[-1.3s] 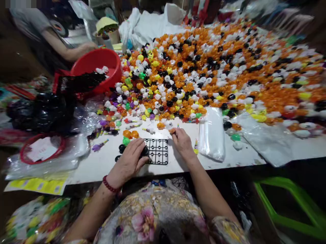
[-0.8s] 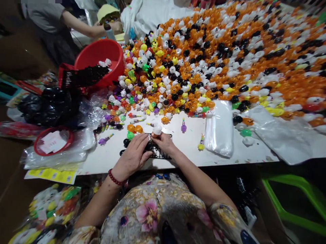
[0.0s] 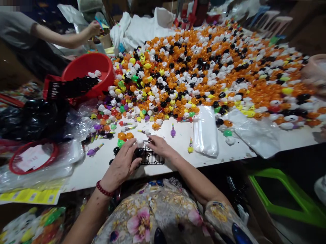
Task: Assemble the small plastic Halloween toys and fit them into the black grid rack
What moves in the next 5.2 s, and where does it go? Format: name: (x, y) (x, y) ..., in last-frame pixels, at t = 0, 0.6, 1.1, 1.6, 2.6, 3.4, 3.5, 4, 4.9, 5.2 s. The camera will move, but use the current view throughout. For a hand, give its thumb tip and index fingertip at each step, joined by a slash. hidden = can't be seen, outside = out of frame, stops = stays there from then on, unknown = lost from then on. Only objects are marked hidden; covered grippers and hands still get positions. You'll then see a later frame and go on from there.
white ghost toy on a stem: (140, 143) hidden hidden hidden (125, 140) stops
white ghost toy with red stem: hidden (188, 122) (163, 130) (150, 131) (161, 128) (195, 154) (191, 155) (186, 143) (188, 143) (190, 145)
yellow toy stem: (191, 148) (191, 148) (191, 148) (191, 148) (191, 148) (191, 148) (191, 148) (179, 137) (175, 144) (176, 146)
orange pumpkin head: (156, 126) (156, 126) (156, 126) (156, 126) (156, 126) (156, 126) (156, 126) (157, 126) (168, 141) (170, 142)
left hand: (138, 156)/(140, 144) (144, 155)/(146, 142) (142, 155)/(146, 139) (141, 151)/(145, 142) (142, 169)/(151, 150) (156, 163)/(164, 156) (151, 162)/(160, 154) (157, 132)/(157, 124) (168, 136)/(167, 138) (169, 139)/(168, 141)
right hand: (148, 144)/(144, 139) (184, 123)/(185, 123) (169, 132)/(167, 131) (156, 129)/(156, 130) (166, 133)/(169, 134) (196, 151)/(191, 145) (193, 154)/(186, 146) (181, 144)/(180, 134) (175, 147)/(174, 144) (176, 149)/(174, 145)

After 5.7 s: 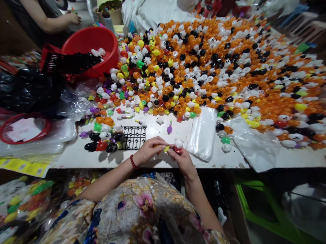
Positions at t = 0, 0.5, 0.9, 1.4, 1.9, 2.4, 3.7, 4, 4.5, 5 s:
white ghost toy with red stem: (178, 146) (179, 147) (175, 148) (168, 147) (166, 145) (166, 147) (170, 125) (150, 116) (116, 108) (106, 111)
yellow toy stem: (167, 149) (167, 147) (166, 149) (161, 150) (160, 152) (160, 155) (152, 140) (141, 130) (113, 119) hidden
orange pumpkin head: (161, 143) (157, 146) (159, 149) (158, 146) (159, 149) (158, 151) (148, 142) (138, 133) (102, 121) hidden
left hand: (167, 147)/(169, 146) (166, 148)/(164, 147) (166, 145)/(161, 145) (160, 133)/(160, 144) (159, 136)/(159, 147) (160, 138)/(160, 149) (150, 140)/(152, 137) (141, 163)/(148, 167) (106, 125)/(111, 120) (109, 124)/(114, 118)
right hand: (167, 150)/(165, 147) (168, 149)/(166, 145) (164, 153)/(166, 148) (160, 152)/(161, 151) (158, 153)/(162, 153) (159, 155)/(162, 154) (161, 134)/(162, 133) (150, 124)/(150, 127) (122, 114)/(119, 113) (111, 120)/(113, 122)

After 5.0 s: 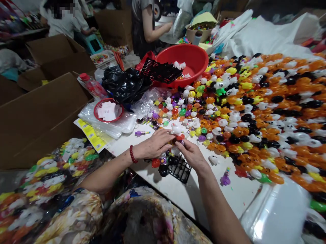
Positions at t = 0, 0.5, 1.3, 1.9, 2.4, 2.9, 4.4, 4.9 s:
white ghost toy with red stem: (178, 134) (191, 135) (176, 142) (173, 141) (174, 139) (174, 139) hidden hidden
white toy stem: hidden hidden hidden hidden hidden hidden (210, 192) (202, 201)
left hand: (173, 146)/(179, 142) (173, 146)/(173, 148) (171, 145)/(171, 147) (172, 145)/(172, 145) (182, 191)/(199, 190) (171, 172)/(185, 170) (195, 179)/(189, 181) (197, 181)/(191, 177)
right hand: (176, 142)/(171, 141) (186, 141)/(184, 143) (174, 149)/(171, 146) (172, 148)/(170, 147) (187, 155)/(187, 148) (234, 164)/(236, 154) (207, 192)/(204, 184) (203, 208)/(202, 202)

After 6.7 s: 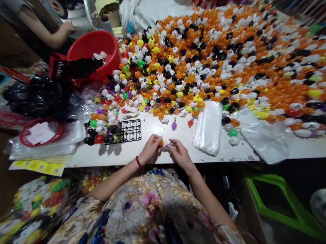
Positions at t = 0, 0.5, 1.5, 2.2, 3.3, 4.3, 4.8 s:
orange pumpkin head: (161, 143) (161, 144) hidden (190, 131) stops
purple toy stem: (174, 125) (174, 125) (173, 122) (166, 126) stops
white ghost head: (165, 120) (165, 120) (162, 118) (164, 126) (165, 133) stops
red toy stem: (191, 123) (191, 123) (191, 123) (191, 123) (174, 120) (170, 128) (166, 128)
orange pumpkin head: hidden hidden hidden hidden (164, 118) (165, 127) (165, 129)
left hand: (164, 136)/(160, 141) (161, 136)/(159, 142) (162, 117)/(165, 117) (166, 120)/(165, 127) (163, 117)/(165, 114) (168, 120)/(165, 126) (167, 122)/(162, 127)
right hand: (168, 146)/(167, 142) (163, 147)/(159, 148) (176, 126)/(172, 122) (167, 130)/(164, 131) (175, 125)/(173, 115) (172, 131)/(170, 129) (167, 132)/(166, 132)

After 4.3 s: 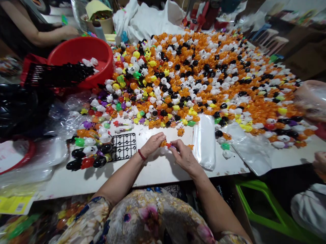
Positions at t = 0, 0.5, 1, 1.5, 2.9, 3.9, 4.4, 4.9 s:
red toy stem: (169, 145) (164, 144) (158, 147) stops
orange pumpkin head: (164, 143) (163, 144) hidden hidden hidden hidden (152, 153) (152, 153)
orange pumpkin head: hidden hidden hidden (158, 132) (158, 132) (156, 133) (157, 142) (157, 142)
orange toy stem: (180, 132) (180, 132) (180, 131) hidden (166, 135) (162, 133) (164, 143) (164, 143)
left hand: (167, 136)/(164, 142) (165, 137)/(160, 142) (161, 135)/(159, 138) (163, 136)/(161, 127) (162, 130)/(162, 133) (160, 131)/(160, 134) stops
right hand: (171, 147)/(169, 145) (165, 148)/(164, 148) (180, 134)/(179, 130) (169, 129)/(166, 127) (170, 137)/(165, 133) (171, 128)/(167, 125) (177, 119)/(177, 120) (184, 122)/(185, 121)

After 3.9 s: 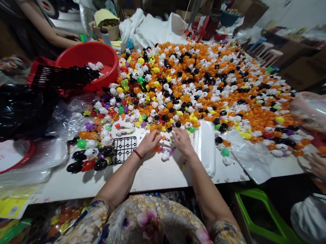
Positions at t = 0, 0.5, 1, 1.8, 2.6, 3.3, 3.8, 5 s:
orange pumpkin head: (158, 138) (159, 147) stops
orange toy stem: (164, 138) (165, 147) stops
yellow toy stem: hidden hidden (191, 124) (170, 139) (167, 139) (162, 142) (158, 137) (159, 140)
black toy head: hidden hidden hidden (164, 136) (160, 137) (159, 140) (153, 134) hidden
left hand: (161, 136)/(161, 138) (161, 134)/(161, 138) (160, 134)/(161, 137) (165, 141)/(169, 134) (162, 134)/(162, 134) (160, 133)/(158, 141) (153, 127)/(154, 134) (158, 130)/(156, 134)
right hand: (172, 132)/(168, 130) (178, 124)/(177, 124) (185, 127)/(186, 126) (162, 139)/(163, 131) (169, 142)/(164, 134) (164, 144)/(163, 146) (171, 139)/(168, 137) (169, 136)/(170, 134)

